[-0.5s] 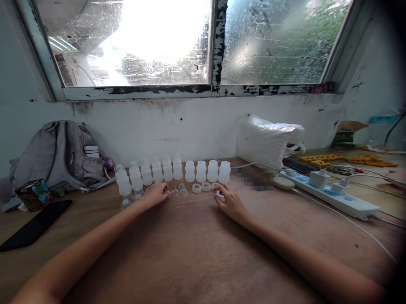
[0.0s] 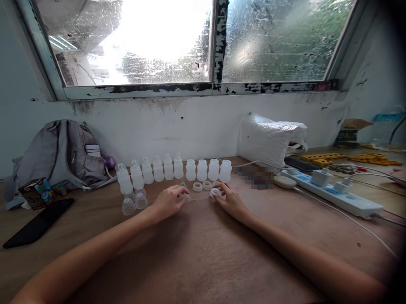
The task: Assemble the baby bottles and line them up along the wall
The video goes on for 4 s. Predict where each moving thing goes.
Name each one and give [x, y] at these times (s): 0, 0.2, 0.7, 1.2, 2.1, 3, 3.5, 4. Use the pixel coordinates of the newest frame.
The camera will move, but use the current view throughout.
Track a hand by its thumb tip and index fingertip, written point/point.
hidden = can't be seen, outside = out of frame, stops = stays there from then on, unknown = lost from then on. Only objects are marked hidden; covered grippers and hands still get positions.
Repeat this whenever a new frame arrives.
white screw ring: [216, 193] [208, 196] [194, 210] [195, 212] [197, 214] [201, 212] [200, 211] [179, 197]
clear silicone nipple: [187, 197] [196, 216] [191, 214] [193, 216] [195, 216] [201, 210] [201, 209] [180, 195]
left hand: [187, 198]/[188, 196] [197, 217]/[198, 208] [192, 221]/[196, 204] [191, 211]/[194, 207] [195, 220]/[203, 211] [194, 235]/[205, 204] [196, 237]/[204, 203] [180, 207]/[184, 187]
right hand: [216, 195]/[213, 190] [211, 199]/[208, 193] [200, 216]/[194, 208] [199, 219]/[194, 208] [198, 219]/[193, 204] [205, 211]/[204, 206] [203, 211]/[204, 206] [185, 193]/[182, 187]

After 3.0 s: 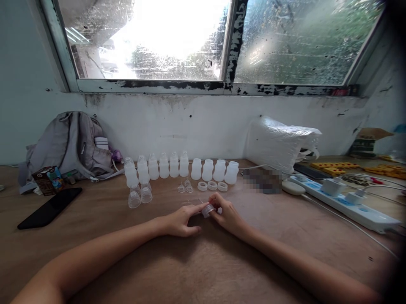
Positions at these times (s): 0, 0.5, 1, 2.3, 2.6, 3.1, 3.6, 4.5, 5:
frosted baby bottle body: [197, 170] [197, 170] [197, 170] [197, 170] [197, 170] [197, 170] [196, 170] [183, 195] [185, 200]
white screw ring: [207, 210] [207, 210] [187, 194] [187, 195] [183, 196] [179, 191] [182, 184] [179, 177] [184, 183]
clear silicone nipple: [209, 209] [209, 208] [188, 192] [190, 194] [187, 196] [184, 190] [187, 186] hidden hidden
left hand: [200, 232]/[212, 203] [201, 235]/[211, 202] [187, 204]/[191, 185] [188, 192]/[189, 189] [183, 192]/[182, 189] [178, 185]/[178, 188] [179, 179]/[179, 179] [179, 174]/[182, 168] [184, 180]/[189, 169]
right hand: [211, 210]/[210, 205] [209, 209]/[210, 205] [191, 191]/[189, 185] [188, 195]/[187, 188] [192, 200]/[187, 187] [200, 165]/[197, 158] [193, 163]/[196, 161] [182, 189]/[173, 178] [191, 197]/[178, 187]

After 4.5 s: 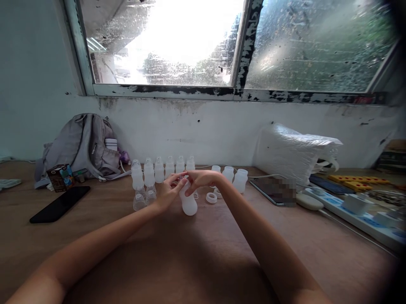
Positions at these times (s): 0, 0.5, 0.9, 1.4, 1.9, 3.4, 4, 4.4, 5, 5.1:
frosted baby bottle body: [188, 201] [191, 206] [192, 207] [199, 207] [195, 208] [190, 203] [191, 204] [188, 199] [183, 192] [185, 198]
white screw ring: [186, 182] [190, 188] [193, 188] [199, 191] [199, 187] [195, 182] [198, 186] [195, 179] [190, 172] [191, 174]
clear silicone nipple: hidden hidden [193, 180] [200, 185] [201, 180] [197, 175] [201, 179] [198, 173] [195, 164] [196, 164]
left hand: [186, 179]/[189, 173] [191, 186]/[196, 174] [196, 185]/[194, 174] [204, 215]/[201, 195] [198, 203]/[203, 199] [192, 195]/[196, 195] [194, 196]/[198, 198] [192, 191]/[196, 193] [191, 183]/[197, 191] [191, 185]/[198, 192]
right hand: [188, 195]/[180, 182] [197, 203]/[184, 192] [202, 178]/[200, 176] [197, 187]/[199, 183] [201, 180]/[200, 180] [194, 176]/[200, 178] [196, 180]/[208, 179] [194, 175]/[194, 175] [187, 168]/[181, 170] [186, 171]/[179, 176]

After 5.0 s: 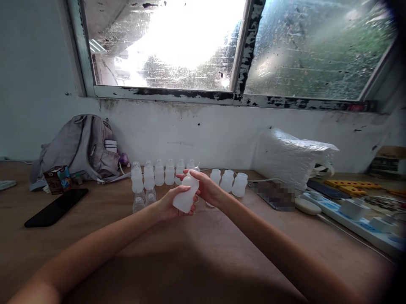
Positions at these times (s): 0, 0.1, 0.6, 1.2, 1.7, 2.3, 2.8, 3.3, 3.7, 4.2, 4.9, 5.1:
frosted baby bottle body: [185, 197] [188, 202] [190, 203] [166, 222] [164, 233] [165, 227] [165, 223] [165, 227] [163, 233] [166, 243] [171, 233] [173, 230]
white screw ring: [192, 176] [193, 178] [195, 179] [181, 219] [184, 234] [183, 224] [183, 222] [184, 226] [185, 233] [186, 242] [189, 230] [191, 228]
clear silicone nipple: [197, 168] [198, 169] [200, 172] [188, 218] [191, 235] [190, 223] [191, 222] [191, 226] [193, 234] hidden hidden hidden
clear dome cap: [150, 199] [150, 199] [150, 199] [150, 199] [160, 203] [200, 214] [197, 223] [195, 227] [196, 235] [197, 243] [199, 230] [200, 228]
left hand: [193, 188]/[198, 195] [193, 189]/[200, 196] [198, 198]/[200, 202] [163, 231]/[169, 214] [163, 244]/[173, 223] [165, 235]/[170, 216] [164, 232]/[170, 215] [165, 237]/[171, 219] [163, 244]/[168, 226] [163, 256]/[169, 240] [168, 250]/[173, 222] [167, 241]/[178, 222]
right hand: [190, 172]/[182, 174] [188, 175]/[181, 180] [189, 179]/[188, 182] [183, 189]/[181, 188] [157, 205]/[152, 197] [207, 209]/[207, 209] [204, 219]/[200, 216] [199, 232]/[197, 221] [198, 242]/[192, 227] [198, 252]/[194, 237] [199, 232]/[194, 222] [201, 227]/[196, 218]

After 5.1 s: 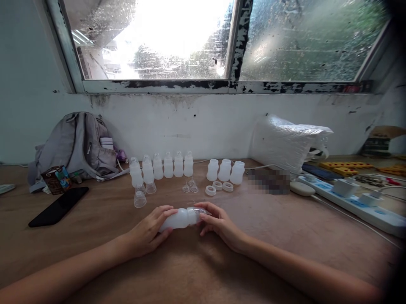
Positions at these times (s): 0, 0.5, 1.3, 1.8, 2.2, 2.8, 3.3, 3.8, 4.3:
frosted baby bottle body: [174, 220] [174, 220] [174, 219] [191, 188] [201, 164] [198, 167] stops
white screw ring: [191, 216] [191, 217] [191, 215] [205, 179] [203, 154] [199, 157] stops
clear dome cap: [199, 215] [200, 217] [199, 214] [210, 176] [204, 149] [199, 153] stops
white screw ring: [211, 190] [211, 190] [211, 190] [211, 190] [211, 190] [211, 190] [209, 191] [207, 192] [192, 204]
clear dome cap: [140, 199] [140, 199] [140, 199] [150, 193] [158, 189] [171, 189] stops
left hand: [169, 230]/[178, 212] [169, 231]/[179, 212] [170, 229]/[179, 211] [161, 197]/[160, 180] [162, 195]/[163, 182] [173, 193]/[176, 184] [174, 192]/[175, 183] [172, 190]/[174, 182] [172, 192]/[177, 187]
right hand: [200, 214]/[196, 207] [201, 216]/[197, 208] [202, 209]/[198, 208] [212, 173]/[208, 170] [201, 150]/[200, 147] [198, 153]/[197, 150] [198, 184]/[195, 180] [204, 195]/[199, 190] [198, 198]/[194, 190]

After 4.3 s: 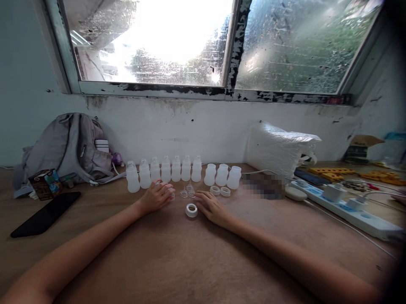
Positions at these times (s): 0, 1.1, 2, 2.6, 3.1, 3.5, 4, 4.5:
white screw ring: [192, 210] [186, 203] [187, 210] [184, 211] [188, 208] [186, 203] stops
clear silicone nipple: [192, 193] [189, 214] [187, 210] [183, 210] [187, 207] [184, 201] stops
left hand: [171, 197]/[176, 193] [186, 210]/[186, 200] [190, 219]/[190, 207] [189, 219]/[183, 205] [184, 212]/[187, 206] stops
right hand: [198, 203]/[193, 195] [197, 218]/[190, 219] [197, 214]/[191, 208] [193, 223]/[183, 209] [194, 220]/[188, 201] [188, 204]/[183, 202] [187, 203]/[186, 201] [188, 205]/[186, 201]

